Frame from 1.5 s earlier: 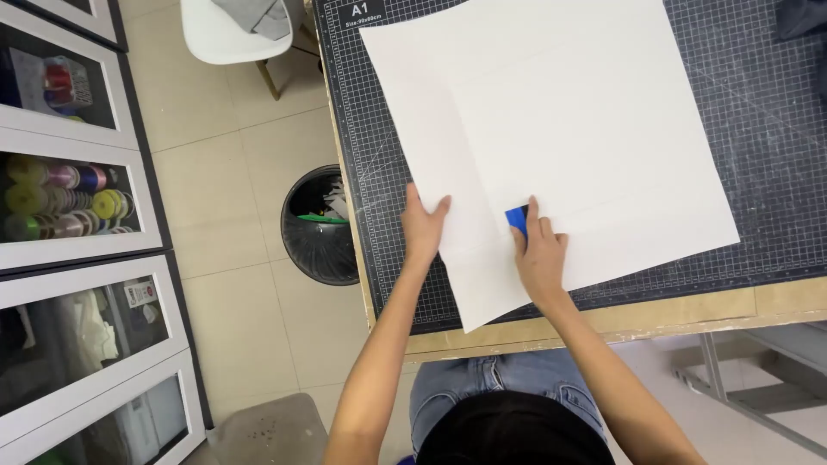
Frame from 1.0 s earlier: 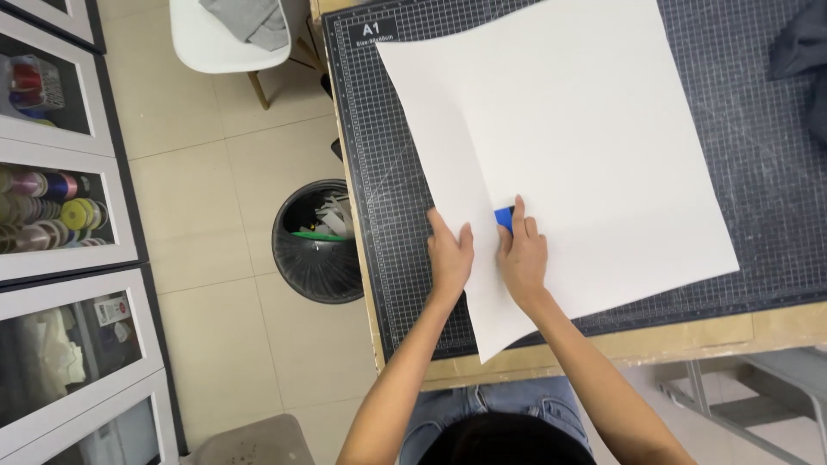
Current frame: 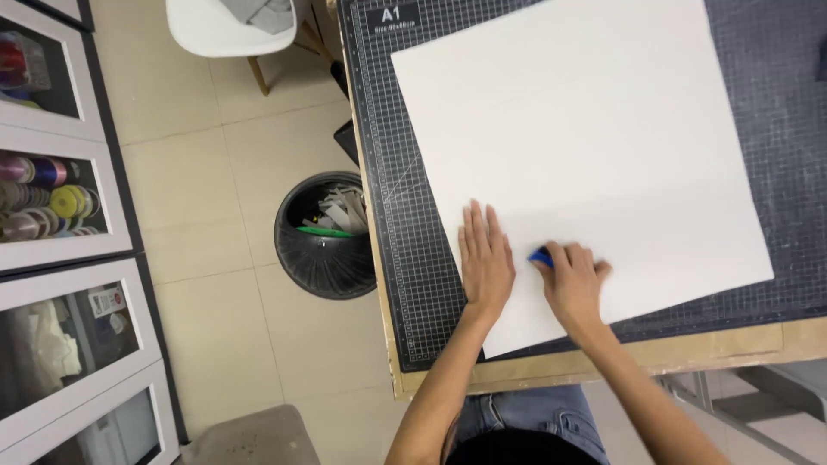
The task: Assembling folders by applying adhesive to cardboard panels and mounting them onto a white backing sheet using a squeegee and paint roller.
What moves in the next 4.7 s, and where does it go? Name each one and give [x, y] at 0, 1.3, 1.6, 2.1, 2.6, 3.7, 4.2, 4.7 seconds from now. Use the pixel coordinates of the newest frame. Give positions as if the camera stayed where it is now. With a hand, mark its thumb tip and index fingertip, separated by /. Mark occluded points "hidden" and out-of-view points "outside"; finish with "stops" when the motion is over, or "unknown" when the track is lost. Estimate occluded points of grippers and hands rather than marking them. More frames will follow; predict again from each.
blue squeegee: [541, 257] [516, 242] [448, 113] [418, 150] [437, 181] hidden hidden hidden
left hand: [504, 237]/[492, 206] [489, 247]/[475, 211] [468, 244]/[448, 219] [458, 250]/[433, 224] [487, 274]/[458, 252] [505, 263]/[476, 240] [502, 250]/[477, 225] [486, 262]/[477, 237]
right hand: [536, 266]/[547, 245] [519, 248]/[512, 231] [454, 106]/[463, 77] [433, 142]/[438, 124] [439, 180]/[429, 163] unknown

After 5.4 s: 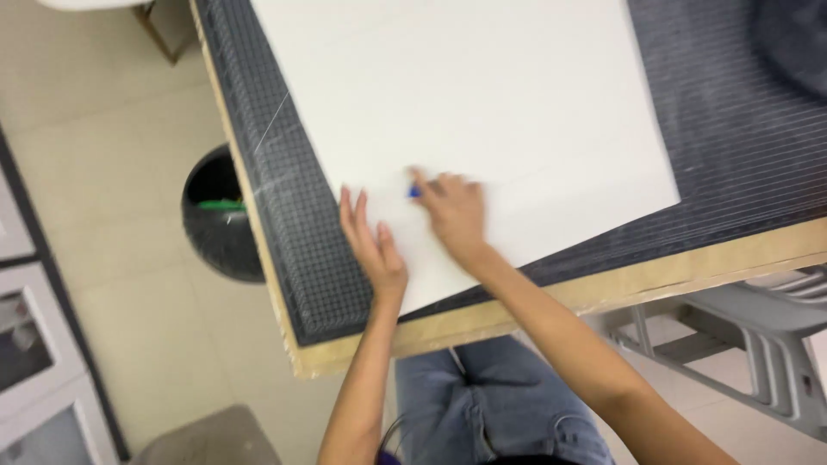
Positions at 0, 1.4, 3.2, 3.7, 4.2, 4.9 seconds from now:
large white backing sheet: [465, 97] [465, 97] [465, 97] [465, 97] [465, 97] [496, 146]
blue squeegee: [415, 191] [363, 28] [667, 150] hidden hidden [633, 181]
left hand: [379, 221]/[364, 190] [382, 237]/[350, 212] unknown
right hand: [425, 189]/[422, 166] [373, 35]/[372, 24] [654, 157]/[684, 133] unknown

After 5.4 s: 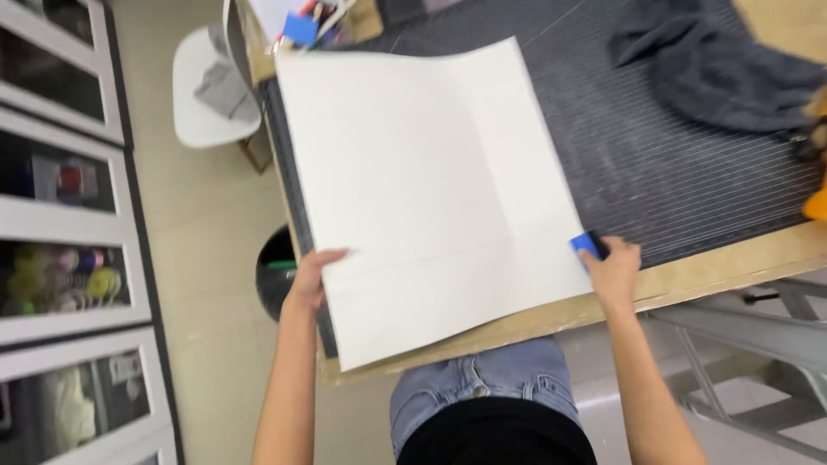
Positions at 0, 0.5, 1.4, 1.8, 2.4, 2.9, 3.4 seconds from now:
large white backing sheet: [433, 194] [423, 179] [411, 166] stops
blue squeegee: [588, 247] [537, 210] [477, 104] [500, 161] [469, 121] [454, 95] [349, 127]
left hand: [352, 250]/[342, 230] [365, 247]/[356, 228] [371, 252]/[370, 239] [380, 244]/[358, 213] [475, 233]/[473, 203] [445, 242]/[446, 218] [335, 257]/[317, 239]
right hand: [581, 251]/[601, 240] [534, 219]/[553, 198] [479, 118]/[490, 89] [500, 169]/[497, 147] [474, 135]/[471, 116] [459, 110]/[450, 86] [355, 142]/[349, 126]

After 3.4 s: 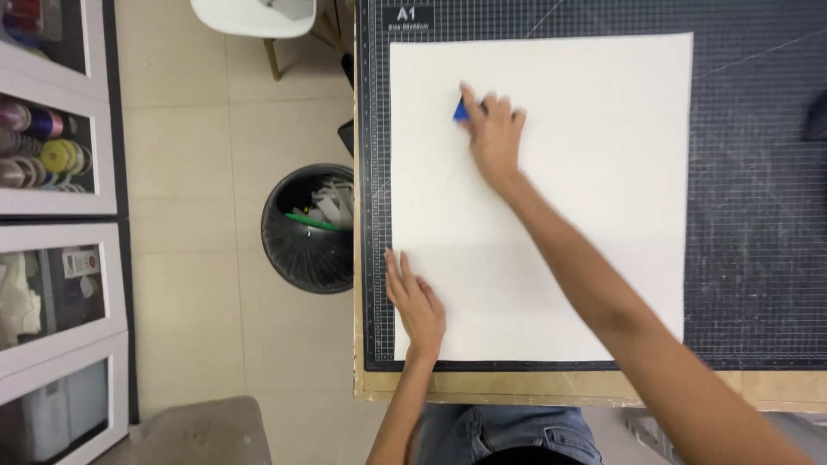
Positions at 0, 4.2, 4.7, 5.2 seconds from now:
blue squeegee: [463, 110] outside stops
right hand: [463, 130]/[465, 109] outside outside outside

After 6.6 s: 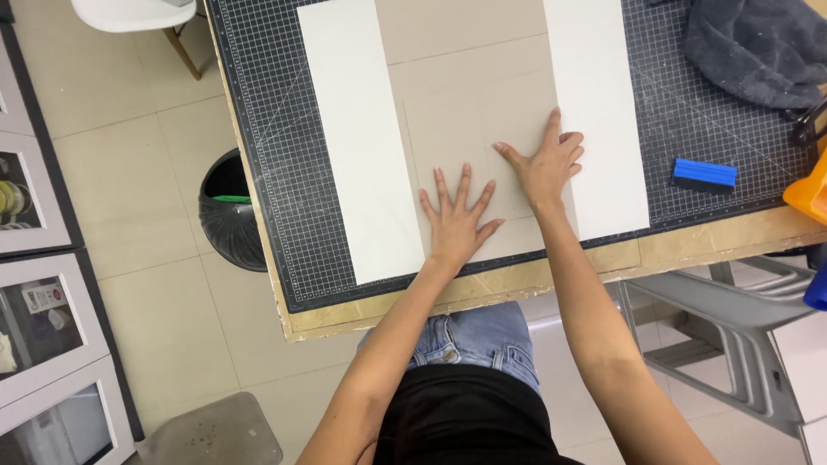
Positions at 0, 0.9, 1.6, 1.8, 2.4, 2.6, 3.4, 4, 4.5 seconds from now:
paint roller with blue handle: [817, 284] [817, 284] outside outside outside outside outside [545, 204] [491, 138]
left hand: [502, 221]/[496, 182] [501, 219]/[499, 186] [512, 225]/[512, 189] [513, 224]/[513, 190] [513, 223]/[512, 189] [513, 224]/[512, 191] [503, 245]/[501, 217] [522, 264]/[504, 227] [524, 265]/[508, 225]
right hand: [495, 147]/[556, 112] [560, 152]/[606, 126] outside outside outside outside outside [547, 240]/[540, 204] [489, 182]/[485, 148]

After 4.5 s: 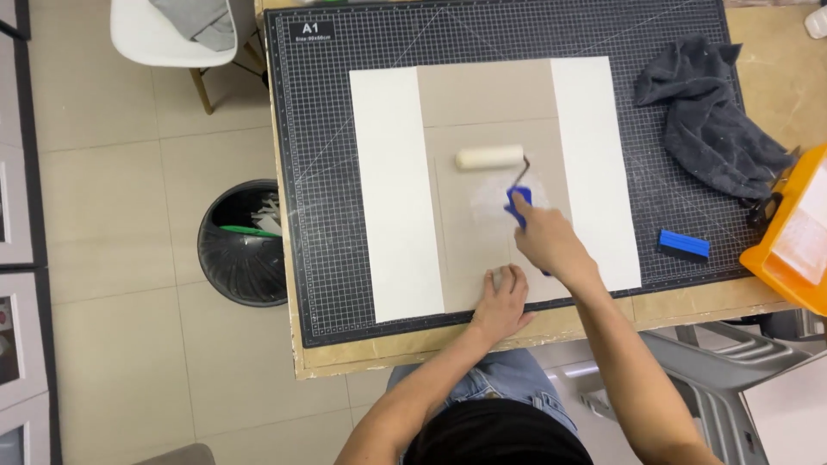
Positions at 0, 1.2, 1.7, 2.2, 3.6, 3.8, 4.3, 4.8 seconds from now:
paint roller with blue handle: [518, 195] [478, 217] [537, 337] [574, 208] [592, 298] [596, 285] [607, 316] [602, 297]
left hand: [533, 312]/[520, 274] [515, 306]/[514, 289] [427, 210]/[456, 186] [508, 294]/[521, 268] [499, 222]/[508, 208] [503, 200]/[515, 191] stops
right hand: [517, 232]/[513, 202] [485, 251]/[483, 218] [539, 384]/[535, 333] [572, 240]/[564, 211] [587, 348]/[581, 308] [585, 332]/[581, 294] [595, 367]/[588, 328] [586, 344]/[579, 305]

